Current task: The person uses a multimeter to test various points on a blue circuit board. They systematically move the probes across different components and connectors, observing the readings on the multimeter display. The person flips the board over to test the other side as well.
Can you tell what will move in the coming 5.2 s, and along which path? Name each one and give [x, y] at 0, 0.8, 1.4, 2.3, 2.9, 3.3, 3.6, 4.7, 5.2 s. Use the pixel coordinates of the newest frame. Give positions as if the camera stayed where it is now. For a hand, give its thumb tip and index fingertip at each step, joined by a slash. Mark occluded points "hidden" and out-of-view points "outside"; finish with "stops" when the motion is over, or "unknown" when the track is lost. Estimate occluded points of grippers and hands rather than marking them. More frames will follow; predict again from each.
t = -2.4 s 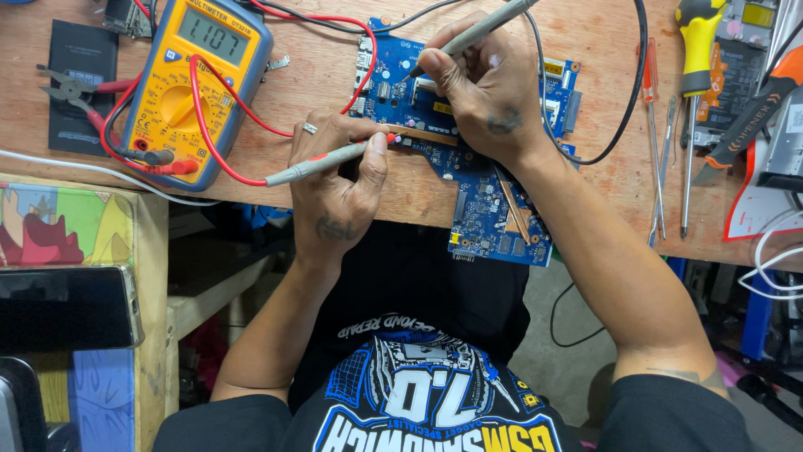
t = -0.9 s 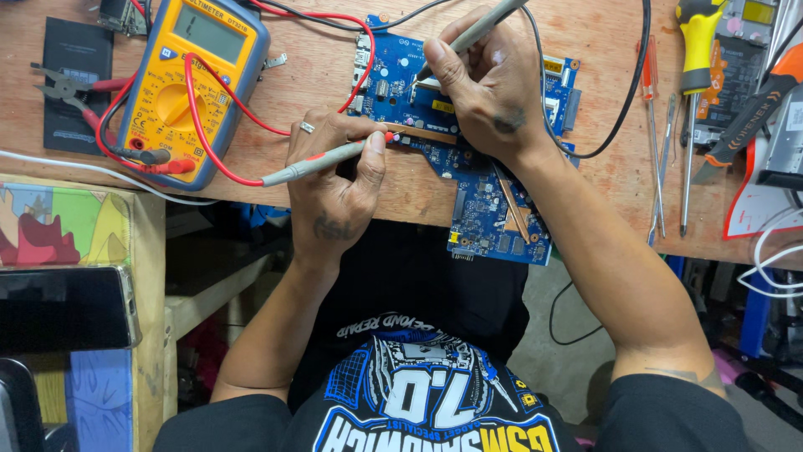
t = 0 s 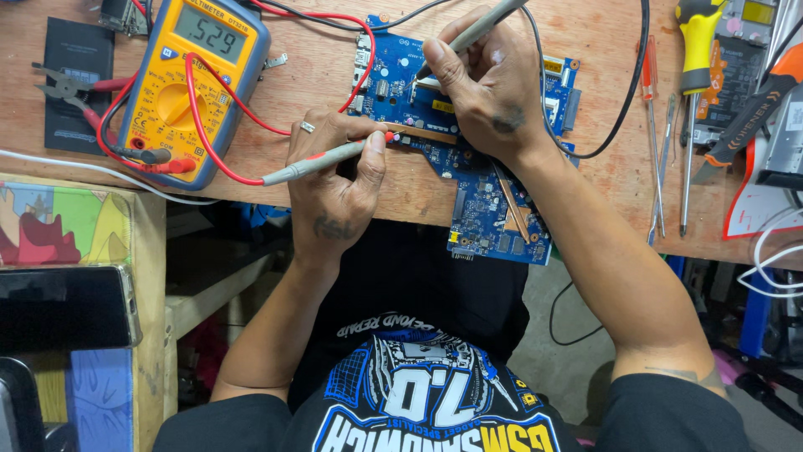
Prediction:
grey multimeter probe with black tip and black lead: [477, 29] [475, 30] [475, 29] [476, 30] [475, 30] [473, 26] [472, 31] [466, 49] [467, 49]
right hand: [425, 48]/[437, 53] [425, 50]/[436, 54] [425, 47]/[437, 56] [426, 48]/[437, 56] [427, 46]/[440, 53] [417, 50]/[422, 39] [408, 57]/[411, 41] [405, 69]/[409, 57] [408, 67]/[410, 52]

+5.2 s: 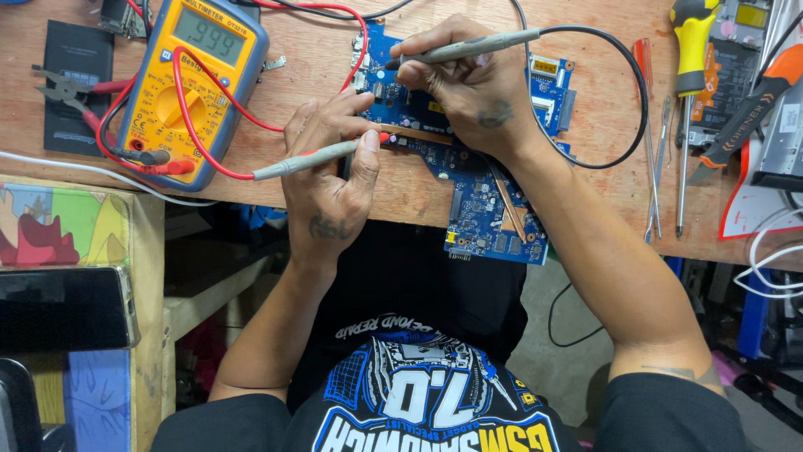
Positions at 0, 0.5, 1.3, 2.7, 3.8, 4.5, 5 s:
grey multimeter probe with red tip and red lead: [317, 157] [315, 156] [316, 157] [279, 148] [291, 145] stops
grey multimeter probe with black tip and black lead: [465, 49] [462, 48] [461, 49] [466, 51] [457, 67] [461, 59] [459, 57]
left hand: [373, 137]/[373, 129] [372, 135]/[372, 131] [372, 134]/[370, 130] [325, 112]/[325, 112] [334, 110]/[335, 115] stops
right hand: [407, 67]/[408, 52] [396, 71]/[399, 60] [395, 70]/[399, 60] [404, 79]/[406, 71] [392, 92]/[399, 83] stops

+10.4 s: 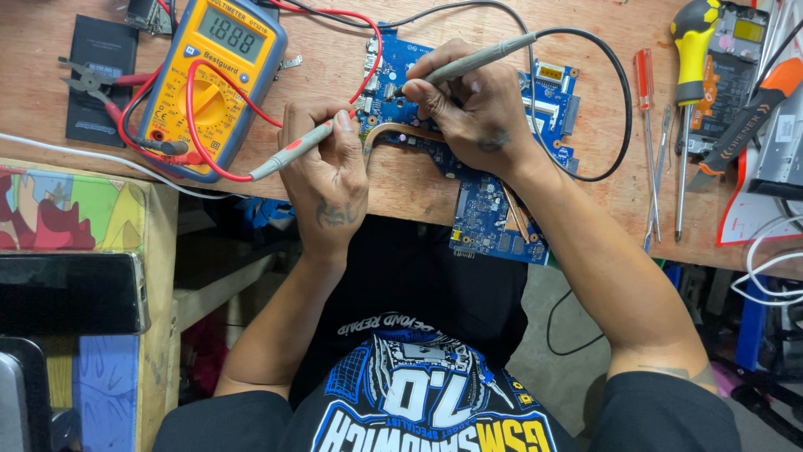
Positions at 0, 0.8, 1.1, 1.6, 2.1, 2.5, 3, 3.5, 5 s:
grey multimeter probe with red tip and red lead: [304, 143] [305, 144] [305, 143] [274, 150] [258, 153] [274, 162] [276, 163] [352, 159] [396, 107]
grey multimeter probe with black tip and black lead: [468, 63] [471, 62] [480, 58] [607, 63] [630, 245] outside outside hidden [564, 50]
left hand: [345, 111]/[348, 117] [345, 112]/[347, 118] [346, 110]/[346, 118] [324, 112]/[329, 108] [314, 125]/[319, 118] [333, 137]/[332, 123] [333, 140]/[333, 126] [398, 141]/[397, 116] [450, 102]/[439, 92]
right hand: [409, 90]/[413, 76] [410, 89]/[414, 75] [417, 83]/[420, 70] [489, 95]/[511, 83] [571, 227]/[549, 196] outside outside outside/[780, 15] [495, 56]/[503, 63]

